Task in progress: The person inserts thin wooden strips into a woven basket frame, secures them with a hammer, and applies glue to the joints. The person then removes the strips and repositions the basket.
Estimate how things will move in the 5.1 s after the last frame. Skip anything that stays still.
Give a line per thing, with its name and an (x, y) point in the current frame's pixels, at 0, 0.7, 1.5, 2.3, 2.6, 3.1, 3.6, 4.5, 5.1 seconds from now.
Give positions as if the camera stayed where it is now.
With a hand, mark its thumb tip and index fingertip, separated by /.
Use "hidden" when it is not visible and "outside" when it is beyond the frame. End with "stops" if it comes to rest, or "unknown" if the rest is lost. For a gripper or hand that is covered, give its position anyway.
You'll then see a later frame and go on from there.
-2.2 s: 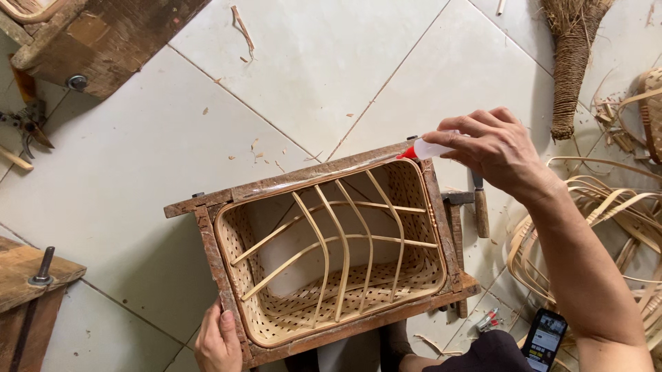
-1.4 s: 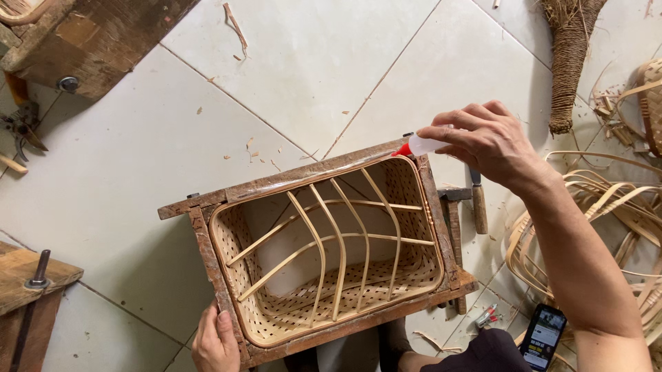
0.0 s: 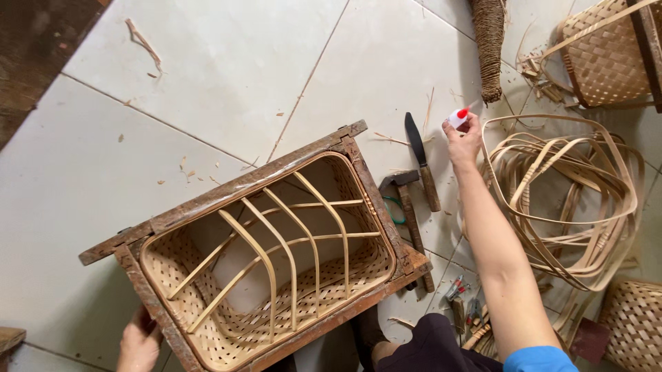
white glue bottle with red cap: (458, 119) (451, 123) (451, 123) (451, 123) (451, 123) (448, 104) (306, 257) (308, 264) (310, 268)
woven basket in reddish wooden mold: (267, 258) (272, 257) (253, 247) (253, 262) (246, 264) (246, 264) (259, 260) (254, 261) (259, 258)
left hand: (169, 309)/(155, 283) (180, 303)/(165, 284) (122, 336)/(98, 322) (166, 314)/(147, 294) (114, 332)/(107, 327) (188, 345)/(157, 327) (289, 341)/(295, 310) (167, 350)/(149, 338) (172, 346)/(158, 334)
right hand: (440, 117)/(458, 106) (376, 197)/(373, 192) (380, 182)/(378, 161) (366, 197)/(363, 183) (430, 141)/(466, 130) (432, 99)/(446, 87) (328, 250)/(308, 241) (367, 252)/(362, 248) (333, 256)/(321, 249)

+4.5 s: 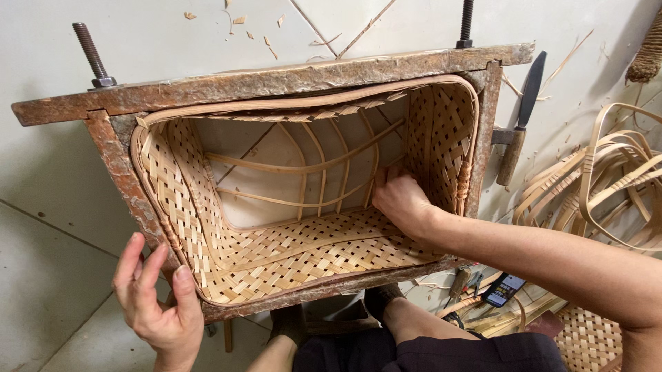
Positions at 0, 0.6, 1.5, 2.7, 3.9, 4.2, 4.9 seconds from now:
white glue bottle with red cap: (357, 208) (350, 209) (339, 211) (278, 207) (238, 178) (258, 175) (330, 115)
woven basket in reddish wooden mold: (303, 188) (309, 186) (318, 185) (326, 179) stops
left hand: (184, 267)/(162, 248) (190, 263)/(173, 244) (203, 260)/(189, 241) stops
right hand: (406, 206)/(400, 200) (376, 202)/(363, 189) (362, 212)/(347, 196) (302, 200)/(285, 191) (259, 188)/(253, 165) (264, 189)/(261, 158) (328, 121)/(342, 105)

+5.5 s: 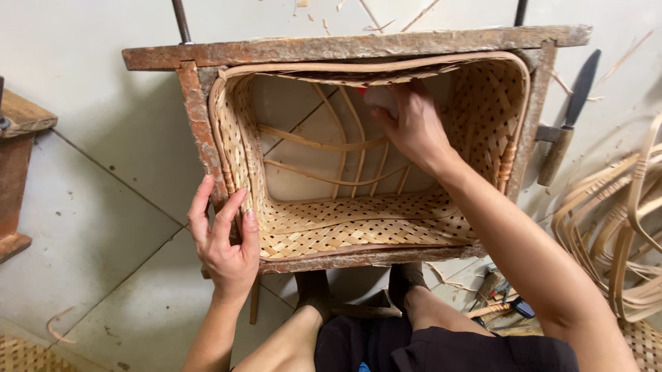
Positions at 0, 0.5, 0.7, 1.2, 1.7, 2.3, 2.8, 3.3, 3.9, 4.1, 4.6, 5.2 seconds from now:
white glue bottle with red cap: (378, 96) (421, 114) (423, 115) (424, 115) (432, 173) (431, 174) (421, 171) hidden hidden hidden (480, 151) outside
woven basket in reddish wooden mold: (367, 157) (352, 162) (352, 162) (350, 163) (347, 166) (346, 164) (348, 165) (343, 162) (345, 159) (348, 161) (357, 166) (379, 145)
right hand: (380, 109)/(390, 90) (415, 126)/(424, 112) (416, 125)/(428, 114) (415, 122)/(428, 111) (419, 176)/(419, 174) (421, 172)/(419, 174) (412, 180)/(414, 174) (445, 138)/(437, 132) (438, 137)/(420, 120) (435, 137)/(420, 118) (462, 133)/(440, 112) (616, 58)/(657, 55)

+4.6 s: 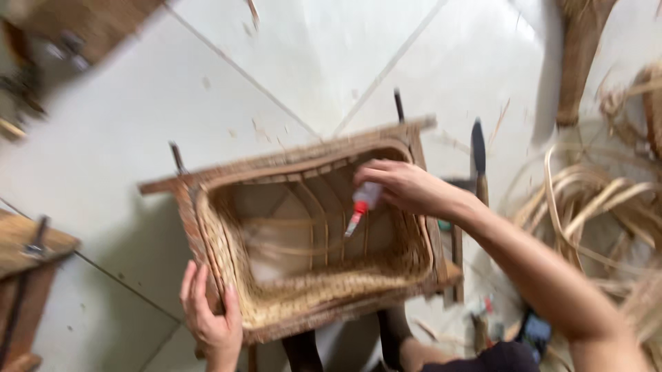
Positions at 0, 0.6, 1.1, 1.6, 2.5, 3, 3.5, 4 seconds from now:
white glue bottle with red cap: (364, 199) (507, 133) (494, 151) stops
woven basket in reddish wooden mold: (313, 232) (333, 215) (322, 199) (217, 209) outside hidden hidden hidden
hammer with wooden handle: (456, 243) (456, 243) (456, 243) (456, 243) (456, 243) (456, 243) (456, 243) (434, 169)
left hand: (230, 285)/(206, 266) (235, 248)/(217, 231) (233, 248)/(201, 211) (114, 291)/(76, 225) outside outside (202, 93)/(194, 69) (209, 56)/(190, 36)
right hand: (381, 193)/(359, 182) (488, 125)/(512, 119) (420, 164)/(440, 146) (368, 149)/(382, 118) outside (326, 122)/(329, 111) (446, 201)/(449, 194) (428, 219)/(440, 217)

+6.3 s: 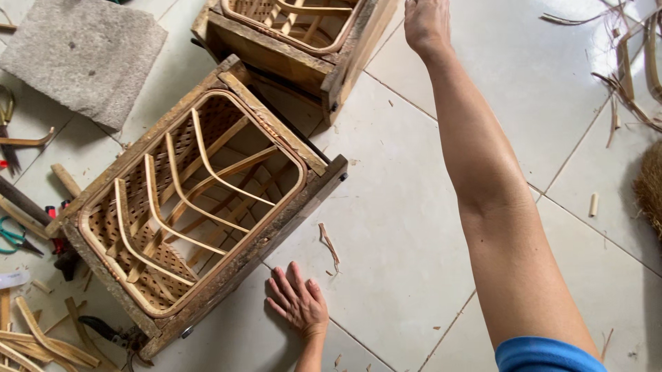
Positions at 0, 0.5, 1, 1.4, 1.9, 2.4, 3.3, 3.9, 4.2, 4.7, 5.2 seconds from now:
hammer with wooden handle: hidden (497, 95) (512, 274) (543, 323) outside outside outside outside hidden hidden hidden
woven basket in gray-brown wooden mold: (298, 36) (376, 76) (504, 176) (531, 178) (471, 184) (464, 228) outside outside outside outside outside
bunch of thin bamboo strips: (295, 10) (295, 10) (295, 10) (295, 10) (295, 10) (295, 10) (295, 10) (295, 10) (295, 10) (295, 10) outside
left hand: (310, 280)/(292, 264) (311, 279)/(292, 262) (312, 280)/(292, 261) (349, 279)/(326, 253) (471, 229)/(495, 198) (479, 301)/(487, 276) outside outside outside outside outside

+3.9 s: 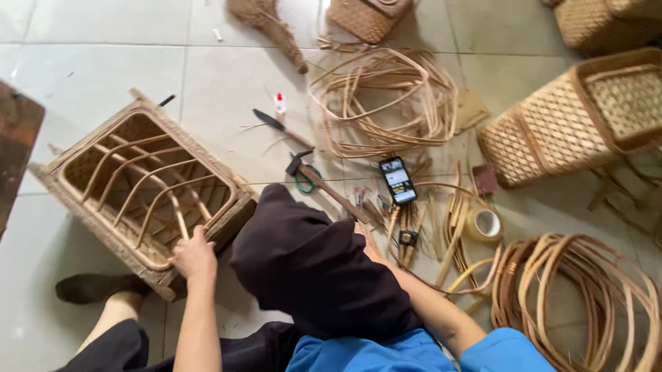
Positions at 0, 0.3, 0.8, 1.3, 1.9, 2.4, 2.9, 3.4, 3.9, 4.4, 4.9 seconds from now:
woven basket in gray-brown wooden mold: (143, 194) (146, 192) (188, 231) (213, 220) (217, 209) (218, 204) (219, 197) (220, 197) (221, 201) stops
bunch of thin bamboo strips: (140, 186) (140, 186) (140, 186) (212, 223) (211, 194) (210, 174) (211, 168) (185, 151) (230, 173) (242, 188) (254, 183)
left hand: (214, 239)/(200, 228) (217, 239)/(200, 229) (263, 273)/(251, 264) (213, 282)/(171, 284) (214, 276)/(172, 279) (184, 248)/(141, 258) (163, 238)/(133, 247) (157, 235)/(136, 247) stops
right hand: (349, 240)/(349, 238) (353, 253)/(351, 252) (328, 197)/(326, 187) (190, 294)/(202, 267) (155, 261)/(163, 241) (158, 223)/(161, 214) (150, 222)/(158, 214) (159, 215)/(144, 203) (126, 163)/(134, 165) (168, 169)/(171, 168) (172, 165)/(176, 163)

